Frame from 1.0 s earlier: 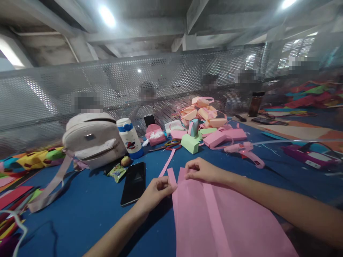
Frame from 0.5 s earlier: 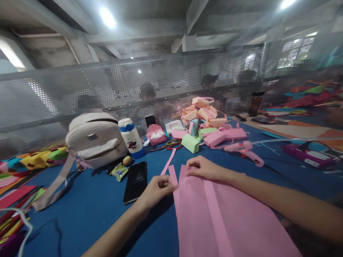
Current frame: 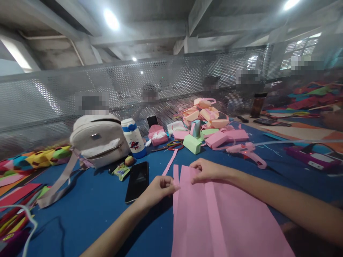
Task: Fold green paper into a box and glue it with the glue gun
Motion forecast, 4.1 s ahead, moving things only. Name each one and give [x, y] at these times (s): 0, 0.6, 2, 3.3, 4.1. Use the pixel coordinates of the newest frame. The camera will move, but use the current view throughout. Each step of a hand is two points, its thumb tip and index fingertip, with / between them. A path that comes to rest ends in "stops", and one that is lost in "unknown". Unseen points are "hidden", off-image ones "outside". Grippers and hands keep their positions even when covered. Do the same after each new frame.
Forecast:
pink paper strip with ragged edge: [176, 181] [174, 182] [174, 184] [171, 182] [173, 187]
left hand: [184, 188]/[172, 193] [181, 189]/[172, 192] [180, 198]/[169, 198] [178, 196]/[173, 198] [177, 202]/[170, 203]

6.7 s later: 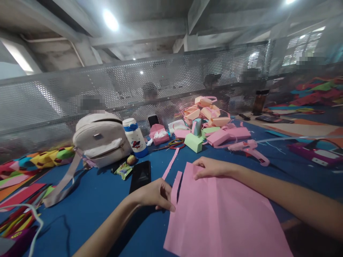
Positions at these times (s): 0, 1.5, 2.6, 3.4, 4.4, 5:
large pink paper sheet: [221, 214] [220, 214] [218, 215] [216, 194] [217, 196] [219, 199]
pink paper strip with ragged edge: [175, 191] [174, 192] [173, 178] [181, 177] [179, 179] [180, 180]
left hand: [177, 214]/[170, 209] [175, 218]/[171, 213] [177, 188]/[171, 183] [179, 198]/[178, 199] [178, 189]/[177, 193] [180, 189]/[177, 194]
right hand: [193, 180]/[201, 176] [193, 180]/[200, 177] [189, 177]/[181, 178] [184, 200]/[180, 198] [184, 199]/[177, 195] [184, 198]/[179, 195]

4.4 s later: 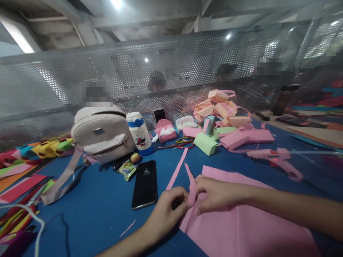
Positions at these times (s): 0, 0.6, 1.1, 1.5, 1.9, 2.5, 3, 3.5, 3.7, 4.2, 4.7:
large pink paper sheet: [242, 220] [244, 223] [245, 220] [242, 211] [241, 210] [241, 210] [244, 213] stops
pink paper strip with ragged edge: [192, 190] [192, 191] [191, 194] [191, 193] [192, 193] [190, 193] [190, 194] [191, 196] stops
left hand: [192, 203]/[189, 208] [193, 204]/[189, 209] [189, 211]/[187, 212] [187, 210]/[184, 212] [193, 210]/[185, 213] [198, 211]/[187, 217] [193, 215]/[185, 218] [198, 219]/[189, 221] [193, 220]/[188, 221] [194, 222]/[189, 222] [190, 224]/[188, 224]
right hand: [197, 216]/[189, 209] [198, 215]/[191, 210] [197, 218]/[192, 213] [195, 217]/[189, 213] [196, 216]/[190, 212] [197, 216]/[191, 212] [196, 222]/[191, 215] [197, 224]/[192, 216] [197, 223]/[191, 214] [197, 223]/[190, 216] [196, 223]/[191, 217]

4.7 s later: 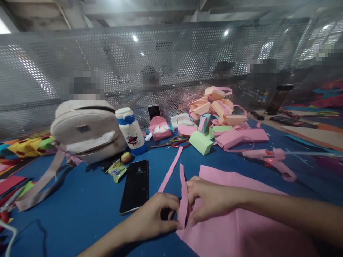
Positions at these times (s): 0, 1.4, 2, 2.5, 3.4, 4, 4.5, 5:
large pink paper sheet: [240, 218] [242, 218] [252, 227] [175, 229] [127, 131] [137, 120] [142, 138] [143, 132]
narrow pink paper strip: [171, 169] [171, 169] [171, 169] [171, 169] [167, 179] stops
pink paper strip with ragged edge: [184, 198] hidden [158, 170] [156, 170] [153, 170] [153, 170] [159, 174] [161, 169]
right hand: [189, 229]/[184, 222] [191, 227]/[190, 225] [189, 216]/[187, 216] [209, 176]/[203, 167] [172, 184]/[169, 165] [170, 183]/[169, 170] [170, 178]/[170, 174] [177, 169]/[171, 164]

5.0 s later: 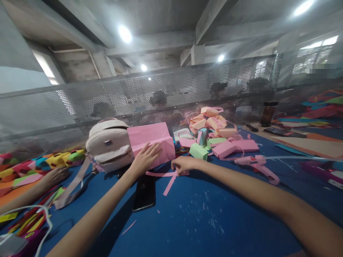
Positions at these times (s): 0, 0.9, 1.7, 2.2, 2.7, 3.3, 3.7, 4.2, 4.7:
large pink paper sheet: [152, 144] [153, 153] [149, 152] stops
narrow pink paper strip: [171, 183] [171, 180] [196, 181] [212, 188] [220, 196] [214, 183] [193, 165] [181, 173] [184, 167]
pink paper strip with ragged edge: [165, 174] [163, 179] [199, 188] stops
green folded paper box: [199, 152] [199, 152] [199, 152] [199, 152] [199, 152] [199, 152] [196, 150] [189, 158] [195, 169]
left hand: [153, 158]/[162, 150] [160, 156]/[164, 148] [185, 185]/[184, 188] [183, 189]/[175, 202] [195, 206]/[189, 225] [190, 190]/[189, 195] [169, 172]/[172, 174] [180, 197]/[177, 190] [184, 199]/[182, 194]
right hand: [179, 176]/[174, 172] [182, 180]/[181, 179] [204, 176]/[204, 179] [219, 183]/[228, 189] [227, 189]/[236, 194] [211, 162]/[201, 155] [201, 161]/[195, 157] [196, 159]/[188, 155] [191, 174]/[188, 170]

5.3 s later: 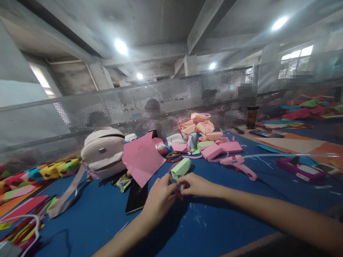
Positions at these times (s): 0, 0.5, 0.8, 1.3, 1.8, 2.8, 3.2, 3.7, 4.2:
pink paper strip with ragged edge: [183, 173] [181, 162] [198, 163] [184, 167] [172, 170] [161, 167] [162, 163] [185, 237] outside
green folded paper box: [181, 168] [181, 170] [185, 168] [180, 186] [176, 182] [176, 183] [172, 183] [171, 200] [182, 222]
left hand: [175, 194]/[178, 194] [176, 175]/[180, 158] [180, 168]/[184, 164] [174, 171]/[178, 171] [169, 169]/[169, 172] [167, 168]/[169, 173] [168, 167]/[166, 172] [172, 179]/[167, 186] [177, 195]/[178, 199]
right hand: [181, 197]/[176, 196] [184, 160]/[185, 163] [184, 150]/[184, 148] [176, 171]/[174, 171] [178, 164]/[175, 176] [178, 174]/[178, 179] [175, 171]/[180, 181] [183, 208]/[179, 207] [181, 193]/[178, 185]

